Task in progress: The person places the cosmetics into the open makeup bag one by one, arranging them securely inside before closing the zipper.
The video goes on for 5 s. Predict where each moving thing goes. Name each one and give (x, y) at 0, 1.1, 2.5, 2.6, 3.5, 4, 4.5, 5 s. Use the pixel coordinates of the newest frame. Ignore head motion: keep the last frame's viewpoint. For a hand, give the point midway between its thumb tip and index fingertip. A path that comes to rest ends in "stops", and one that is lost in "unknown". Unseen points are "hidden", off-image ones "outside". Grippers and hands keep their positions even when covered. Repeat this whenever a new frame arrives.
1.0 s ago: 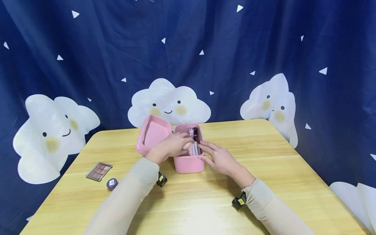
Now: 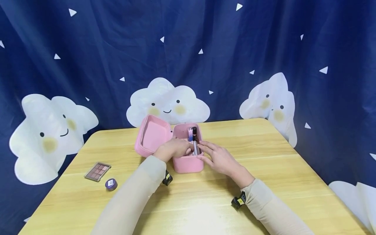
small round cream-colored compact: hidden hidden (141, 179) (141, 179) (139, 181) (147, 178) (171, 165) (183, 141)
left hand: (191, 152) (190, 149) (156, 177) (153, 179) (140, 182) (148, 179) (173, 166) (186, 141)

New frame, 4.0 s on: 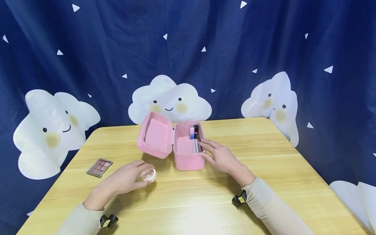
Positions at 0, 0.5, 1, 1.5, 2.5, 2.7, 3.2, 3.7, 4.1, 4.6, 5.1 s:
small round cream-colored compact: (149, 175) (174, 163) (186, 138) (187, 133) (187, 140) (187, 142) (185, 150) (184, 150) stops
left hand: (150, 176) (176, 164) (189, 139) (189, 133) (190, 142) (189, 145) (186, 147) (183, 148) (186, 147) (185, 142) (182, 137)

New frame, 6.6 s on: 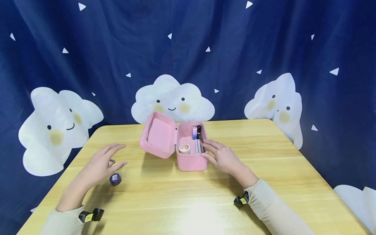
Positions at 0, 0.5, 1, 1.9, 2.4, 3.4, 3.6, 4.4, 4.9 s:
eyeshadow palette: (110, 163) (110, 163) (103, 165) (105, 160) (110, 145) (155, 121) (166, 120) (190, 118) (195, 126)
left hand: (123, 155) (107, 157) (102, 161) (105, 159) (109, 143) (154, 120) (165, 118) (189, 118) (194, 126)

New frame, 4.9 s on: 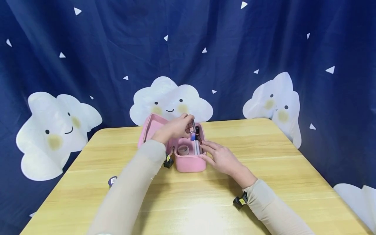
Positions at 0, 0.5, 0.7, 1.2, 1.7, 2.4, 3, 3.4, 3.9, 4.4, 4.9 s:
eyeshadow palette: (190, 127) (190, 133) (190, 135) (192, 137) (191, 140) (190, 143) stops
left hand: (191, 128) (189, 133) (187, 133) (189, 137) (187, 142) (190, 138) (185, 149) (186, 151) (185, 143) stops

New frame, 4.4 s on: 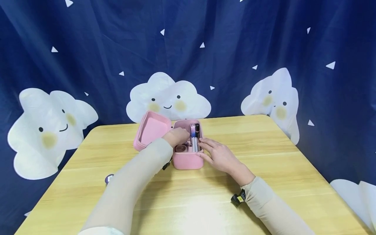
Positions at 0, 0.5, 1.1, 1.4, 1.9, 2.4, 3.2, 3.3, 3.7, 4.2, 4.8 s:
left hand: (183, 141) (182, 142) (184, 146) (184, 146) (182, 139) (175, 137) (133, 138) (128, 139) (116, 156) (114, 177) (113, 181)

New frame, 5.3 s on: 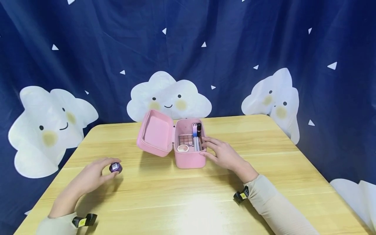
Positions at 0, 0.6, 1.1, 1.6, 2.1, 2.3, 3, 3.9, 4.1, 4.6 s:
small purple jar: (116, 168) (135, 147) (156, 135) (176, 131) (184, 132) (188, 136) (193, 144) (193, 146) hidden hidden
left hand: (117, 168) (137, 149) (159, 136) (178, 131) (188, 132) (191, 136) (193, 145) (192, 147) (186, 144) (185, 141)

